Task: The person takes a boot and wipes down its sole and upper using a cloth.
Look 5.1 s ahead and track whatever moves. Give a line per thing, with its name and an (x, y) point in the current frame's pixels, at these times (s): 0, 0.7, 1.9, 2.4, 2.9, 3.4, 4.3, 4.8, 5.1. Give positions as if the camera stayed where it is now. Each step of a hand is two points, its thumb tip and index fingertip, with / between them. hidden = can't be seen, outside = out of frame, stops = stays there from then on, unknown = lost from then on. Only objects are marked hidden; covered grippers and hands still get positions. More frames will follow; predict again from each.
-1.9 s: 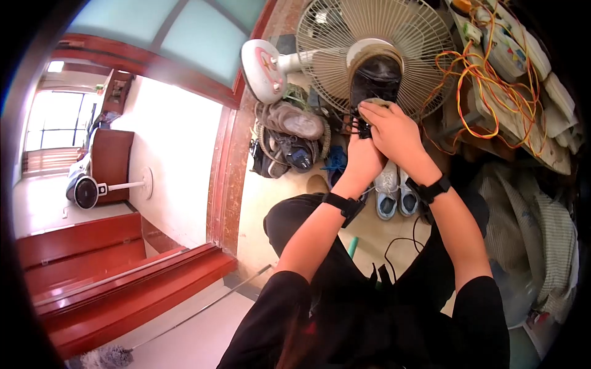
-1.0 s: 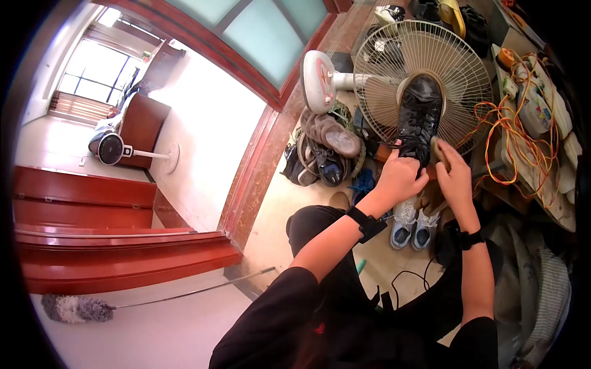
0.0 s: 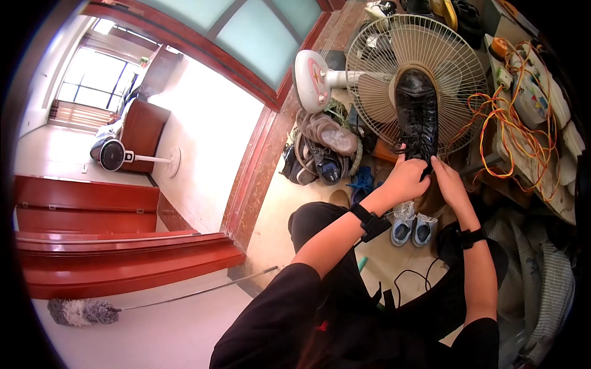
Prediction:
black boot with tan sole: (417, 113) (412, 104) (410, 98) (401, 100) (401, 100) (405, 99) (407, 104) stops
brown cloth: (432, 183) (432, 162) (430, 139) (424, 145) (433, 146) (441, 144) (441, 146) (436, 149) (434, 151)
left hand: (428, 179)/(422, 173) (429, 162)/(418, 161) (416, 150)/(409, 155) (393, 147)/(388, 147) (392, 146)/(402, 137) (396, 144)/(407, 134) (406, 134)/(416, 129) (402, 133)/(411, 128) (399, 134)/(408, 127)
right hand: (433, 158)/(431, 163) (437, 156)/(438, 154) (436, 151)/(435, 128) (427, 164)/(419, 144) (447, 166)/(439, 133) (457, 161)/(450, 134) (451, 161)/(440, 138) (445, 162)/(436, 140) (444, 164)/(433, 142)

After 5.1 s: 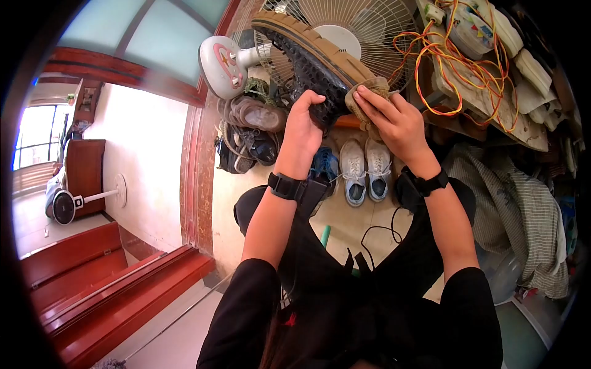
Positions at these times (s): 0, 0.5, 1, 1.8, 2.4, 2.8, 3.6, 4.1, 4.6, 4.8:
black boot with tan sole: (317, 63) (318, 63) (316, 63) (319, 60) (326, 65) (324, 68) (306, 82) (345, 90) stops
brown cloth: (362, 103) (362, 102) (359, 103) (349, 110) (353, 129) (363, 120) (346, 127) (392, 96) (391, 135) (390, 145)
left hand: (318, 95)/(328, 84) (317, 98)/(329, 85) (317, 97)/(326, 87) (324, 97)/(337, 95) (326, 100)/(339, 98) (318, 96)/(332, 87) (276, 93)/(305, 80) (306, 104)/(329, 91) (305, 96)/(329, 89) (305, 96)/(327, 88)
right hand: (378, 114)/(358, 93) (378, 113)/(359, 92) (375, 115)/(356, 95) (354, 122)/(345, 93) (357, 136)/(350, 116) (363, 127)/(362, 107) (354, 142)/(349, 125) (398, 83)/(382, 73) (397, 94)/(382, 93) (398, 104)/(385, 106)

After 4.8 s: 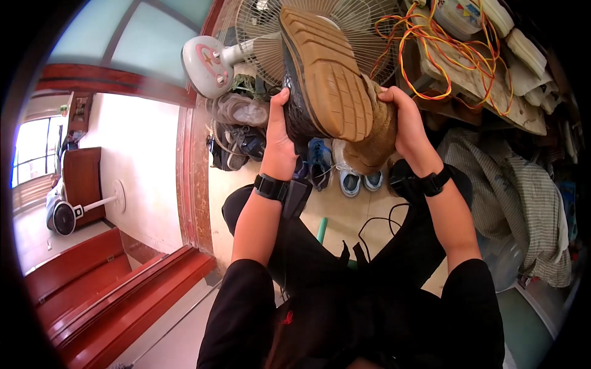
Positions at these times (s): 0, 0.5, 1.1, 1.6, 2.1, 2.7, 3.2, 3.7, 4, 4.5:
black boot with tan sole: (323, 78) (329, 77) (328, 78) (325, 78) (326, 77) (326, 75) (328, 71) (329, 67) stops
brown cloth: (377, 134) (378, 142) (382, 122) (376, 126) (376, 120) (377, 119) (361, 83) (350, 108) (343, 124) (345, 119)
left hand: (284, 90)/(308, 80) (290, 87)/(312, 79) (300, 89)/(319, 83) (296, 90)/(313, 86) (294, 89)/(315, 85) (311, 94)/(319, 92) (331, 103)/(329, 101) (327, 106)/(326, 106) (327, 104)/(328, 108) (317, 95)/(316, 117)
right hand: (382, 91)/(369, 93) (383, 91)/(371, 99) (363, 65)/(353, 69) (358, 68)/(348, 72) (365, 71)/(358, 69) (373, 95)/(363, 82) (357, 84)/(354, 70) (347, 113)/(342, 100) (340, 129)/(336, 114) (340, 123)/(340, 101)

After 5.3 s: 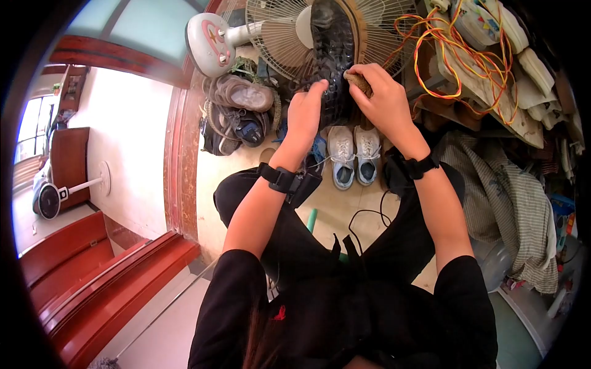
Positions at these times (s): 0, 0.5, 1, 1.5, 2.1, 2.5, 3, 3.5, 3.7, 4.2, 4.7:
brown cloth: (358, 85) (353, 107) (353, 108) (352, 108) (353, 107) (349, 116) (364, 82) (359, 81) (360, 109) (354, 119) (351, 129)
left hand: (318, 79)/(318, 105) (321, 86)/(328, 97) (316, 83)/(329, 88) (314, 85)/(328, 88) (313, 85)/(327, 90) (313, 84)/(326, 89) (319, 84)/(333, 88) (317, 84)/(332, 90) (316, 84)/(332, 89) stops
right hand: (354, 84)/(354, 71) (348, 109)/(346, 97) (346, 111)/(350, 80) (344, 111)/(348, 83) (345, 108)/(349, 85) (345, 118)/(345, 104) (355, 79)/(357, 71) (355, 75)/(354, 63) (352, 79)/(351, 67) (347, 100)/(343, 86) (348, 111)/(342, 98)

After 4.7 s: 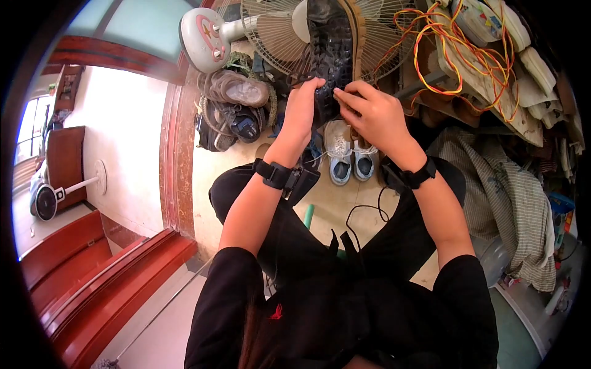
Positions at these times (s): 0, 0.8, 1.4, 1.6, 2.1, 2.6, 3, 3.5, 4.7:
brown cloth: (349, 125) (360, 81) (345, 109) (340, 122) (351, 94) (343, 107) (340, 115) (340, 114) (359, 106)
left hand: (315, 80)/(324, 82) (341, 87)/(331, 110) (312, 82)/(324, 83) (313, 79)/(322, 81) (316, 79)/(327, 83) (313, 81)/(322, 82) (316, 79)/(325, 81) (316, 81)/(326, 84) (321, 80)/(332, 84)
right hand: (345, 107)/(339, 93) (352, 74)/(350, 64) (339, 111)/(336, 99) (336, 123)/(330, 112) (341, 94)/(340, 82) (337, 109)/(336, 90) (335, 116)/(332, 98) (335, 113)/(332, 92) (358, 62)/(360, 55)

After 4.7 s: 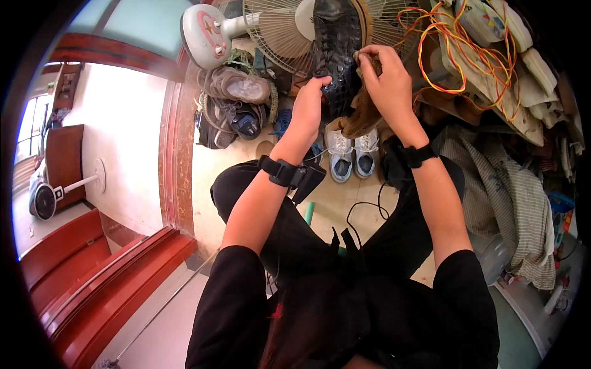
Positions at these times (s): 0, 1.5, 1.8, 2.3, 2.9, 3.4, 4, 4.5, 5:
brown cloth: (364, 103) (358, 108) (354, 113) (348, 122) (357, 104) (360, 110) (366, 120) (361, 104) (353, 125)
left hand: (325, 77)/(336, 81) (316, 78)/(327, 96) (321, 84)/(322, 94) (322, 86)/(322, 89) (329, 93)/(330, 92) (331, 86)/(330, 97) (333, 86)/(332, 96) (333, 76)/(337, 99) (324, 75)/(327, 103)
right hand: (363, 59)/(365, 52) (352, 65)/(353, 60) (347, 76)/(346, 70) (341, 88)/(340, 80) (351, 67)/(352, 61) (357, 75)/(353, 68) (363, 86)/(359, 81) (355, 70)/(356, 64) (343, 87)/(339, 76)

